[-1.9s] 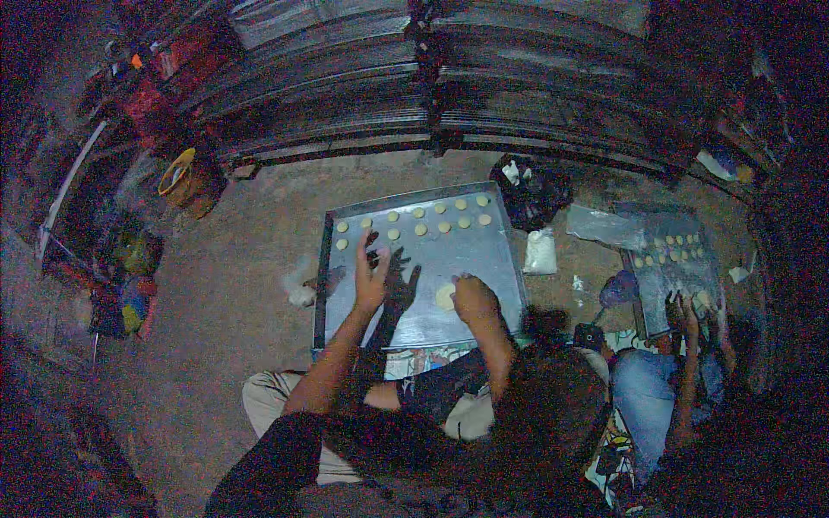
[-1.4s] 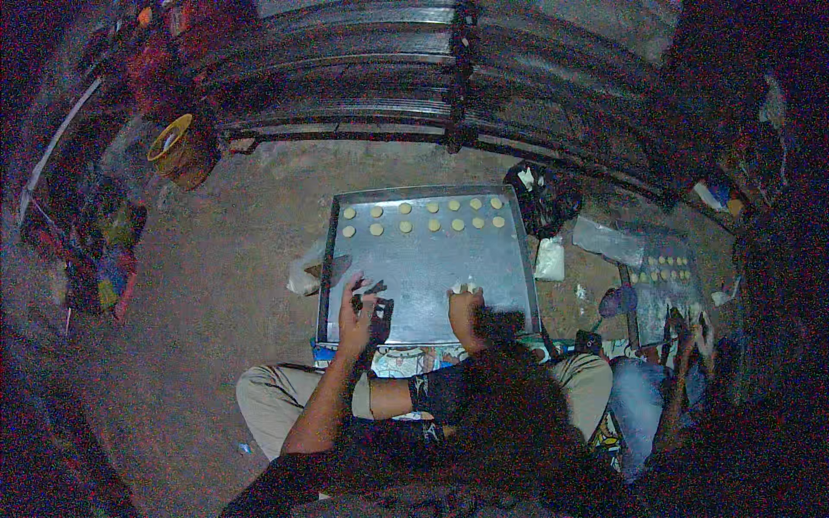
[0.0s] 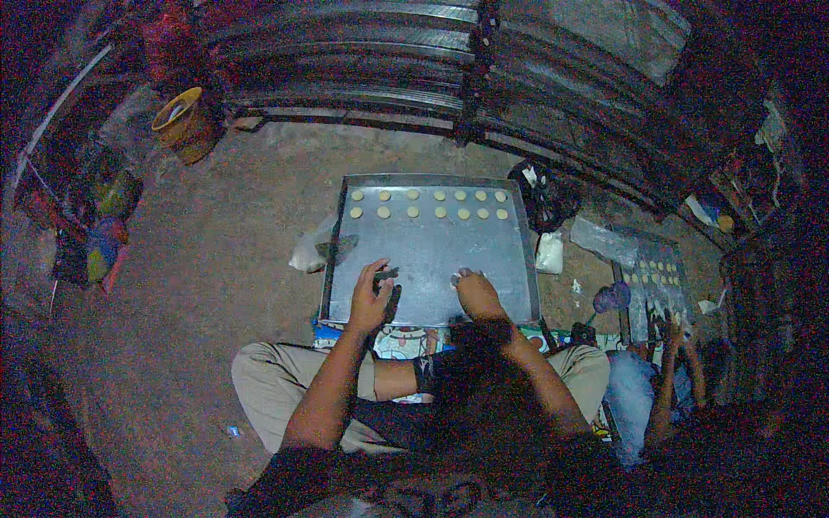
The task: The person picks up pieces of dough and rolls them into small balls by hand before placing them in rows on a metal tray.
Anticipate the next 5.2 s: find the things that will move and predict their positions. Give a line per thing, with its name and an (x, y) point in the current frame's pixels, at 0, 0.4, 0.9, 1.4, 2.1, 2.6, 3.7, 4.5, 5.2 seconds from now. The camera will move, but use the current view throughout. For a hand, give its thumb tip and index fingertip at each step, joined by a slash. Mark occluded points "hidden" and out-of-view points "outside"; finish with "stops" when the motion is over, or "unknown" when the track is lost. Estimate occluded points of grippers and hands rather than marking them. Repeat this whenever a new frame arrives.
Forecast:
large lump of pale dough: (457, 278) (474, 276) (494, 272) (484, 278) (470, 287) (505, 262) (446, 279) (434, 290) (432, 293)
left hand: (392, 281)/(389, 261) (388, 282)/(385, 264) (398, 281)/(396, 262) (397, 284)/(397, 262) (393, 288)/(391, 268) (398, 290)/(397, 270) (441, 292)/(440, 272) (425, 278)/(429, 277) (432, 287)/(438, 274)
right hand: (461, 286)/(460, 283) (466, 290)/(468, 287) (499, 273)/(500, 266) (470, 302)/(472, 298) (476, 289)/(478, 287) (516, 262)/(504, 257) (440, 277)/(435, 288) (434, 289)/(431, 292) (430, 294)/(425, 288)

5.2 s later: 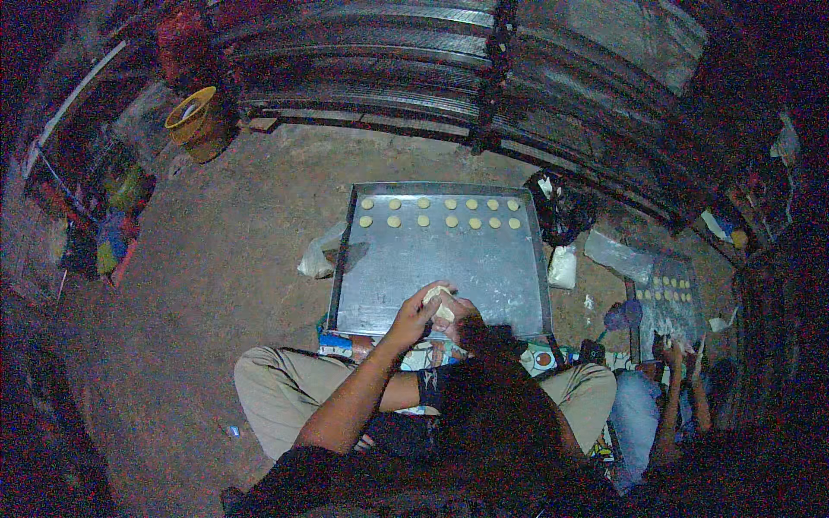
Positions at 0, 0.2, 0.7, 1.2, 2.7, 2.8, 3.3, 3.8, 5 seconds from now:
large lump of pale dough: (439, 304) (431, 307) (437, 303) (435, 290) (435, 307) (440, 312) (469, 303) (404, 305) (436, 300)
left hand: (439, 298)/(445, 285) (425, 291)/(435, 291) (423, 290)/(442, 289) (432, 297)/(431, 282) (432, 297)/(443, 296) (440, 303)/(446, 288) (452, 321)/(438, 284) (384, 283)/(404, 292) (451, 311)/(442, 279)
right hand: (437, 306)/(432, 299) (431, 314)/(422, 300) (432, 315)/(436, 296) (444, 291)/(440, 288) (432, 307)/(436, 287) (432, 307)/(437, 289) (468, 279)/(464, 282) (442, 291)/(432, 282) (441, 295)/(442, 305)

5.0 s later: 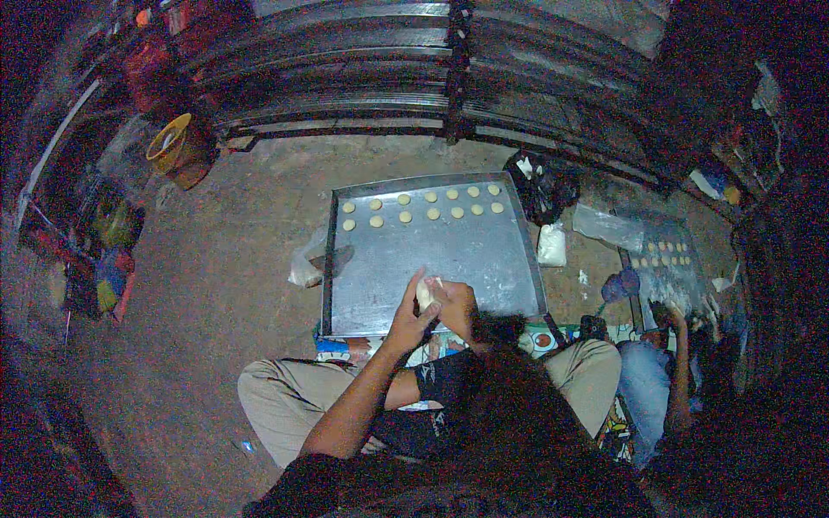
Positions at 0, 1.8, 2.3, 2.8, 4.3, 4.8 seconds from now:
large lump of pale dough: (425, 294) (413, 292) (416, 300) (399, 301) hidden (517, 264)
left hand: (440, 303)/(428, 272) (425, 296)/(424, 274) (413, 287)/(427, 285) (383, 277)/(398, 292) (450, 318)/(439, 283) (451, 318)/(444, 290)
right hand: (430, 288)/(434, 298) (420, 298)/(417, 287) (423, 290)/(425, 287) (441, 277)/(434, 282) (506, 292)/(508, 285) (512, 267)/(517, 254)

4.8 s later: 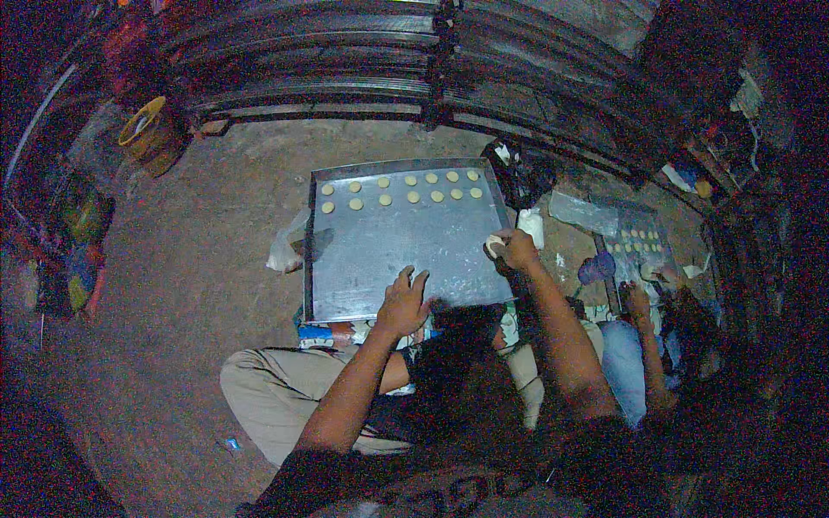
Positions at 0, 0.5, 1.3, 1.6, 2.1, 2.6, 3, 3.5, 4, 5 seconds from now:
large lump of pale dough: (494, 246) (456, 277) (471, 250) (476, 240) (426, 256) (433, 260) (438, 264) (447, 270) (429, 280) (383, 277)
left hand: (431, 300)/(423, 272) (424, 299)/(417, 279) (407, 292)/(405, 275) (408, 291)/(405, 274) (409, 293)/(405, 277) (414, 296)/(413, 276) (411, 286)/(413, 275) (402, 275)/(404, 265) (393, 268)/(425, 274) (404, 269)/(405, 268)
right hand: (489, 249)/(494, 237) (456, 286)/(461, 281) (429, 294)/(432, 292) (474, 243)/(478, 240) (421, 265)/(423, 259) (471, 227)/(471, 225) (438, 281)/(438, 275) (455, 254)/(440, 257) (417, 277)/(417, 267) (420, 266)/(421, 245)

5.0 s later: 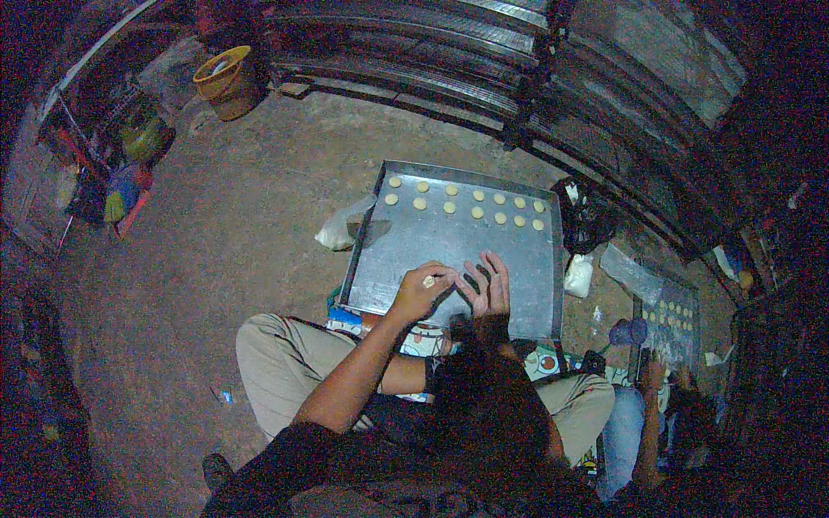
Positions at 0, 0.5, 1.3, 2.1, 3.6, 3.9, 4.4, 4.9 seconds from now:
large lump of pale dough: (429, 281) (439, 285) (430, 278) (428, 281) (415, 289) (454, 289) (497, 299) (453, 279)
left hand: (451, 279)/(452, 279) (444, 282)/(440, 277) (446, 278)/(444, 275) (444, 283)/(440, 279) (409, 253)/(418, 287) (442, 282)/(457, 272) (474, 317)/(467, 273) (448, 280)/(459, 273)
right hand: (468, 280)/(473, 260) (454, 286)/(454, 272) (433, 317)/(433, 308) (429, 321)/(431, 313) (439, 295)/(439, 289) (462, 282)/(452, 283) (520, 270)/(499, 273) (455, 284)/(458, 275)

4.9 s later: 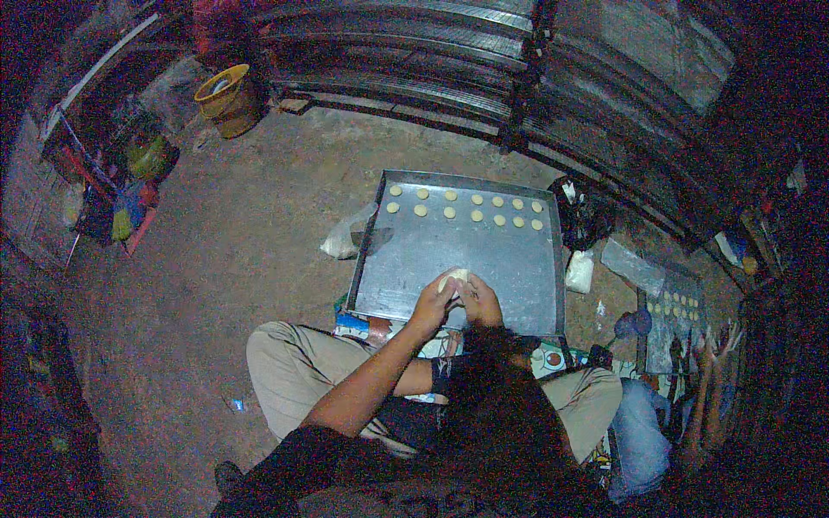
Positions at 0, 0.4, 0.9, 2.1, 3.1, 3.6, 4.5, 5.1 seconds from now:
large lump of pale dough: (455, 278) (440, 284) (471, 286) (441, 287) (469, 299) (480, 288) (431, 302) hidden
left hand: (450, 279)/(460, 272) (434, 276)/(441, 276) (458, 283)/(461, 287) (429, 263)/(445, 279) (468, 304)/(466, 295) (462, 307)/(439, 260) (411, 262)/(442, 275) (437, 272)/(442, 302)
right hand: (457, 283)/(459, 274) (443, 294)/(458, 284) (472, 274)/(472, 280) (440, 310)/(453, 264) (483, 268)/(462, 274) (458, 281)/(464, 293) (463, 275)/(467, 257) (440, 291)/(466, 264)

